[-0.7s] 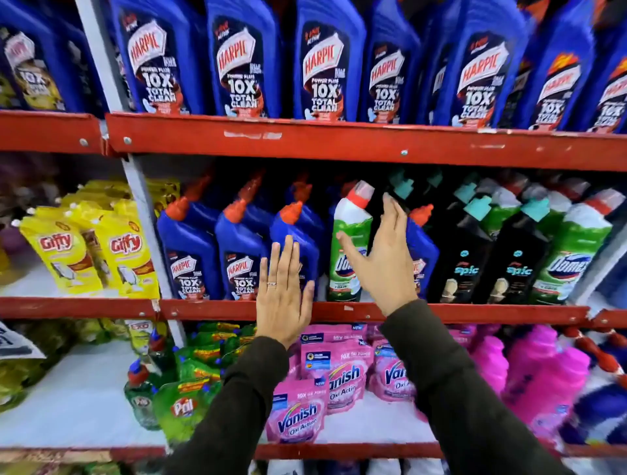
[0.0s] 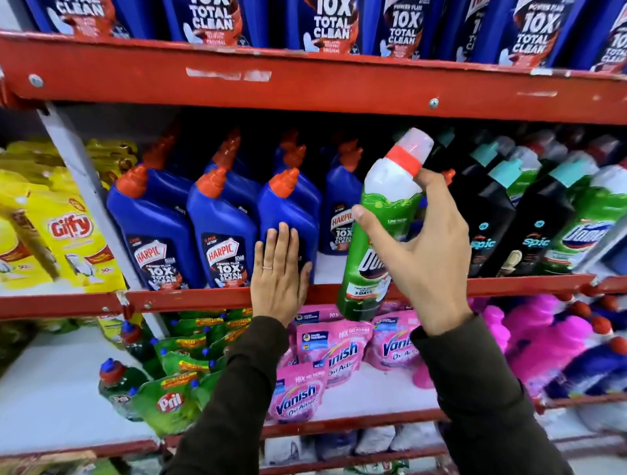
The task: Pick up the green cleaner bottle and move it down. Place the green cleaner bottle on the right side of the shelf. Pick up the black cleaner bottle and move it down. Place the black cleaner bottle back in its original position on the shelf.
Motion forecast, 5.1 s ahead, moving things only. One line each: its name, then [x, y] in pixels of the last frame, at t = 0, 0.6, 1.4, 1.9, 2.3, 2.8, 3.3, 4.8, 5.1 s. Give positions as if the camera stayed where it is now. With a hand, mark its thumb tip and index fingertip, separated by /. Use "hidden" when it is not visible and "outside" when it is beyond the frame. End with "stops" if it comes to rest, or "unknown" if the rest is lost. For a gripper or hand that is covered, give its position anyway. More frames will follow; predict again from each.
green Domex cleaner bottle: [380, 233] [356, 374] [361, 380] stops
blue Harpic bottle with orange cap: [420, 215] [420, 215] [420, 215] [384, 226] [353, 232] [362, 233] stops
black Spic bottle with teal cap: [537, 223] [537, 223] [537, 223] [537, 223] [537, 223] [537, 223] [532, 226] [412, 226] [416, 226]
right hand: [362, 202]/[403, 176] [342, 374]/[373, 341] [404, 220]/[460, 194] [368, 203]/[398, 191] [332, 211]/[367, 191] [476, 172]/[521, 157] [520, 198]/[558, 190] [399, 213]/[437, 184] [405, 263]/[418, 243]

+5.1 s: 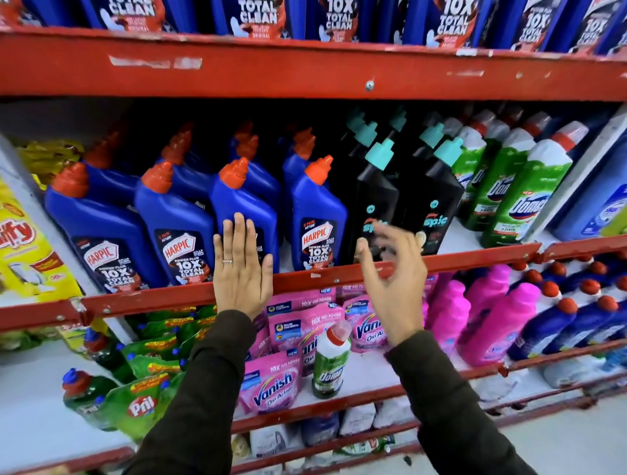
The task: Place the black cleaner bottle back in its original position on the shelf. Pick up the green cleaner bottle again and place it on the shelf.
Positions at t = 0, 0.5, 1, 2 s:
green Domex cleaner bottle: [331, 360] [333, 361] [467, 234] [487, 192]
right hand: [361, 245]/[372, 225] [318, 360]/[344, 339] [458, 210]/[501, 195] [469, 194]/[519, 159]

